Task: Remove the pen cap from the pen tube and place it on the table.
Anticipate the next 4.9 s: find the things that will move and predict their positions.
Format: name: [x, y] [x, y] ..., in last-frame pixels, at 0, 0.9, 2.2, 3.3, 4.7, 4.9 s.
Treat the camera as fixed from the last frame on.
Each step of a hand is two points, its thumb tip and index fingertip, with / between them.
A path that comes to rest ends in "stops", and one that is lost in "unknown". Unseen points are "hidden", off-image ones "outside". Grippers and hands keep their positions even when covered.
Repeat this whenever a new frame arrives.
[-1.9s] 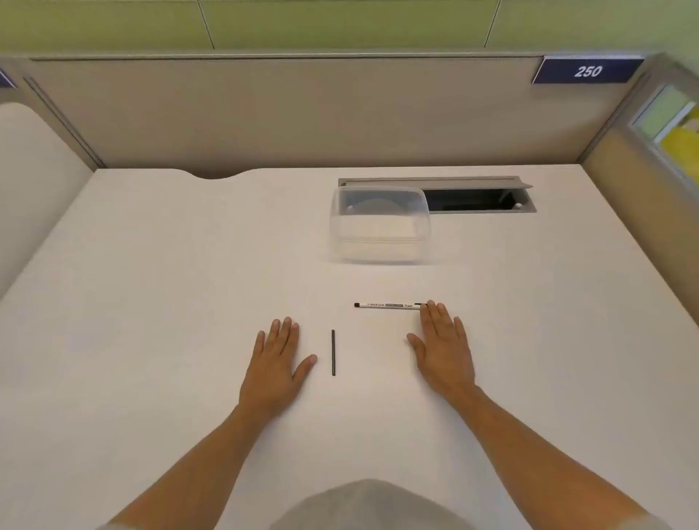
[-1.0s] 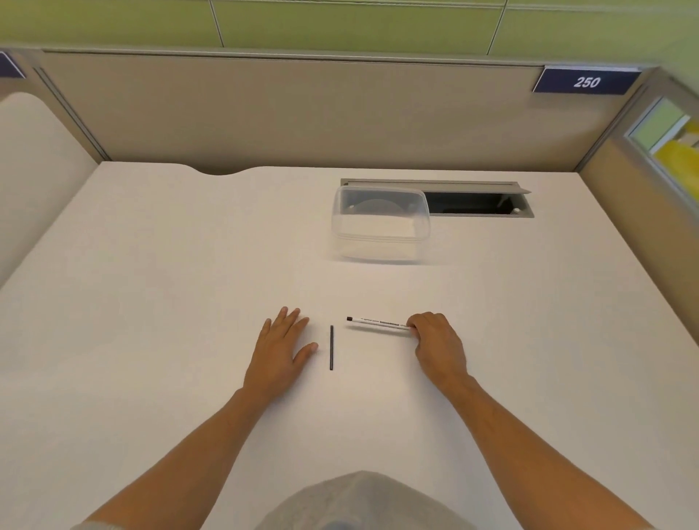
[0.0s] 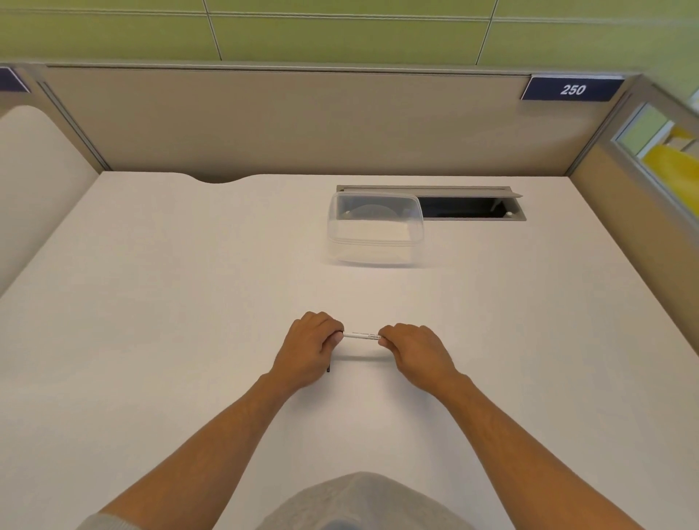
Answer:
white pen barrel with black cap: [375, 338] [376, 328] [380, 325] stops
left hand: [337, 329]/[341, 335] [340, 313]/[339, 344] [344, 305]/[336, 338] [342, 315]/[342, 329] [342, 314]/[342, 330] [341, 310]/[336, 337]
right hand: [383, 335]/[386, 342] [386, 328]/[387, 332] stops

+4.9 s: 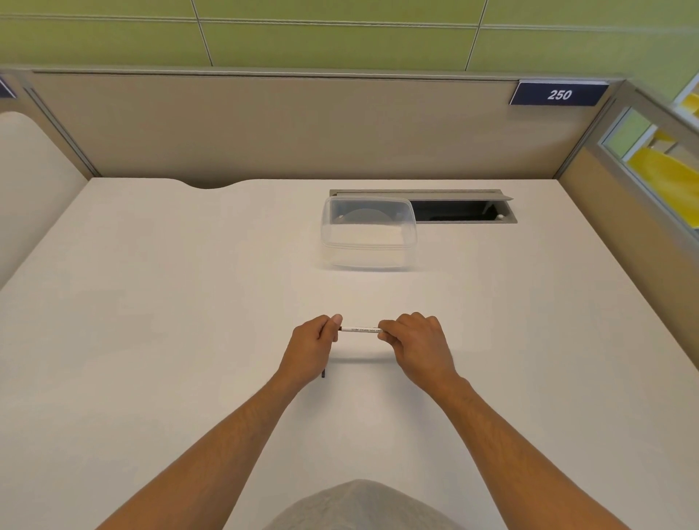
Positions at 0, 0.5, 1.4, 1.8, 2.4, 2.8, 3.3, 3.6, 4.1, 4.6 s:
left hand: [336, 315]/[331, 343] [342, 320]/[340, 335] [338, 314]/[332, 343] [341, 323]/[343, 331] [338, 313]/[335, 350] [341, 326]/[338, 338] [339, 316]/[336, 353] [342, 329]/[341, 342] [344, 322]/[341, 349] [343, 321]/[330, 354]

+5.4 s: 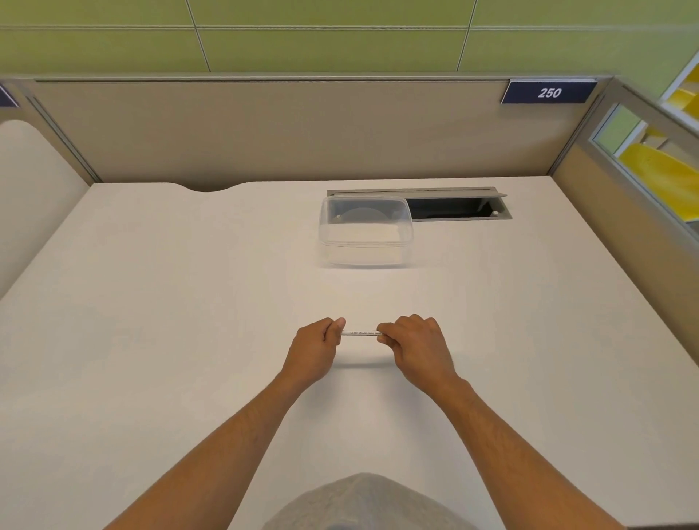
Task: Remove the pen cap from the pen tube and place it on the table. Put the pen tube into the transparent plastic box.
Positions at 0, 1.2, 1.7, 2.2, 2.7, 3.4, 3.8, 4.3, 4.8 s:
white pen barrel with black cap: [376, 334] [382, 335] [381, 335] [382, 337] [386, 336] [387, 339] [384, 342] [384, 342] [396, 354]
short black pen end cap: hidden [339, 334] [338, 333] [341, 335] [341, 331] [310, 318] [305, 317] [309, 325] [309, 325]
left hand: [339, 317]/[331, 345] [335, 322]/[327, 348] [344, 335]/[345, 334] [338, 323]/[335, 350] [337, 328]/[341, 341] [307, 317]/[307, 326] [305, 318]/[305, 326] [300, 323]/[296, 318] [293, 356]/[292, 342]
right hand: [384, 333]/[384, 337] [390, 336]/[388, 337] [390, 335]/[388, 337] [391, 336]/[388, 338] [393, 335]/[390, 337] [389, 339]/[386, 341] [385, 341]/[382, 345] [386, 345]/[382, 353] [400, 346]/[382, 343]

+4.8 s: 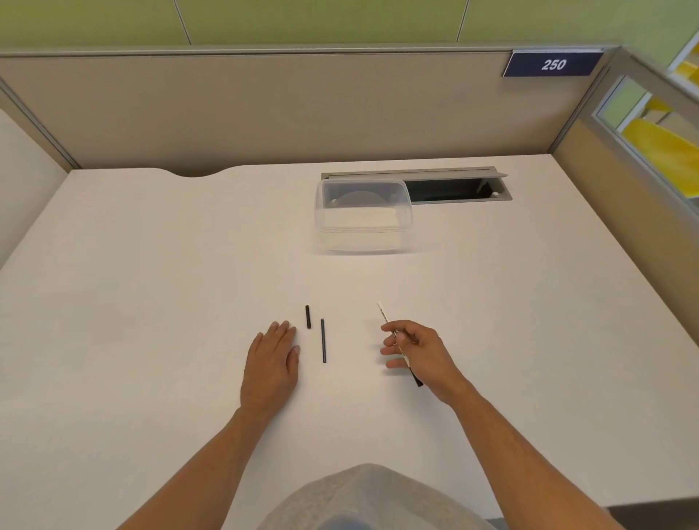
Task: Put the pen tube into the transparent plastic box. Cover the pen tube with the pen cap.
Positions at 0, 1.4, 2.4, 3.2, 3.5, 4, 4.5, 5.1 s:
white pen barrel with black cap: [399, 343] [384, 314] [421, 328] [429, 318] [422, 310] [417, 291] [414, 278] [418, 285]
thin dark pen ink tube: hidden hidden [369, 342] [352, 325] [344, 283] [352, 201] [357, 210] [358, 224]
left hand: [292, 347]/[290, 332] [293, 349]/[291, 331] [370, 354]/[369, 337] [335, 331]/[338, 331] [335, 295]/[336, 292] [351, 208]/[350, 202] [355, 216]/[351, 217] [330, 192]/[329, 196]
right hand: [402, 335]/[384, 332] [384, 322]/[376, 328] [416, 327]/[406, 330] [424, 316]/[414, 320] [416, 307]/[406, 312] [411, 289]/[402, 294] [408, 276]/[398, 281] [412, 283]/[403, 286]

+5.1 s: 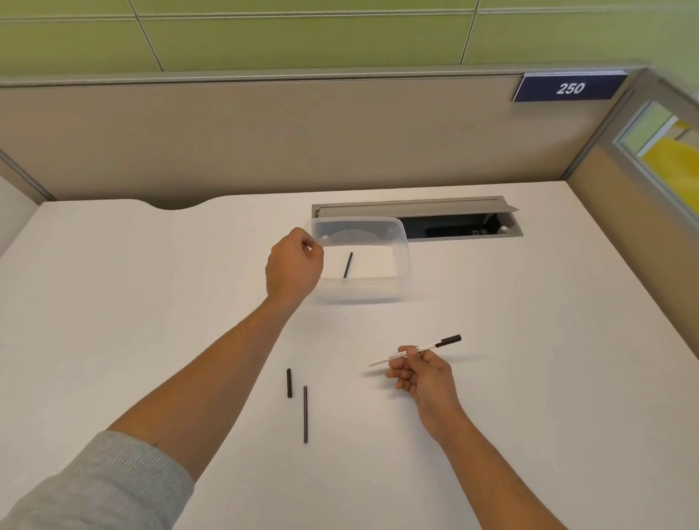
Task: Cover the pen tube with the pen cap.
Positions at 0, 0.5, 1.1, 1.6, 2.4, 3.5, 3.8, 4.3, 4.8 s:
white pen barrel with black cap: [415, 352] [416, 386] [412, 399] [411, 399] [401, 402] [396, 397] [391, 397] [399, 401] [405, 399]
thin dark pen ink tube: [306, 414] [306, 414] [306, 408] [316, 409] [326, 397] [335, 395] hidden hidden hidden
left hand: [313, 243]/[312, 247] [297, 368]/[292, 378] [299, 414]/[294, 410] [317, 409]/[311, 424] [325, 398]/[323, 398] [343, 397]/[349, 381] [347, 415]/[351, 372] [300, 389]/[304, 378] [291, 392]/[286, 388]
right hand: [408, 350]/[397, 353] [409, 384]/[397, 386] [405, 395]/[393, 399] [405, 396]/[392, 400] [395, 397]/[382, 403] [392, 392]/[376, 393] [385, 393]/[369, 396] [393, 396]/[378, 398] [399, 394]/[385, 396]

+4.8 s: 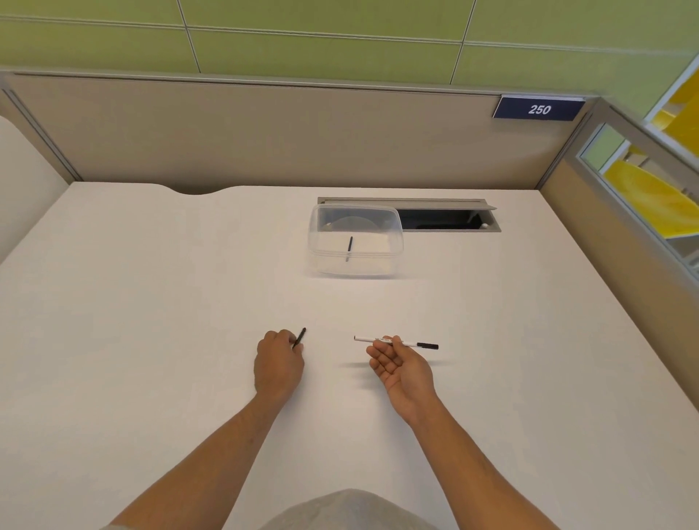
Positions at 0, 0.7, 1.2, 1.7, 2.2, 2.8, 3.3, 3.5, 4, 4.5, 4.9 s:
white pen barrel with black cap: [396, 343] [394, 347] [393, 345] [392, 344] [388, 344] [383, 344] [380, 341] [379, 343] [367, 341] [367, 343] [362, 339]
short black pen end cap: [299, 338] [338, 343] [338, 345] [337, 344] [337, 346] hidden hidden hidden hidden hidden hidden
left hand: [298, 343]/[293, 341] [326, 346]/[332, 346] [327, 345]/[333, 346] [326, 346]/[332, 346] [329, 346]/[335, 348] [334, 346]/[336, 349] [333, 344]/[335, 344] [333, 345]/[335, 343] [319, 343]/[322, 346] [322, 339]/[325, 342] [320, 336]/[322, 339]
right hand: [391, 339]/[380, 340] [390, 342]/[378, 343] [390, 339]/[376, 342] [388, 341]/[376, 343] [386, 339]/[372, 343] [378, 340]/[365, 345] [373, 335]/[361, 343] [372, 337]/[358, 345] [389, 325]/[410, 305] [371, 343]/[371, 345] [367, 336]/[368, 342]

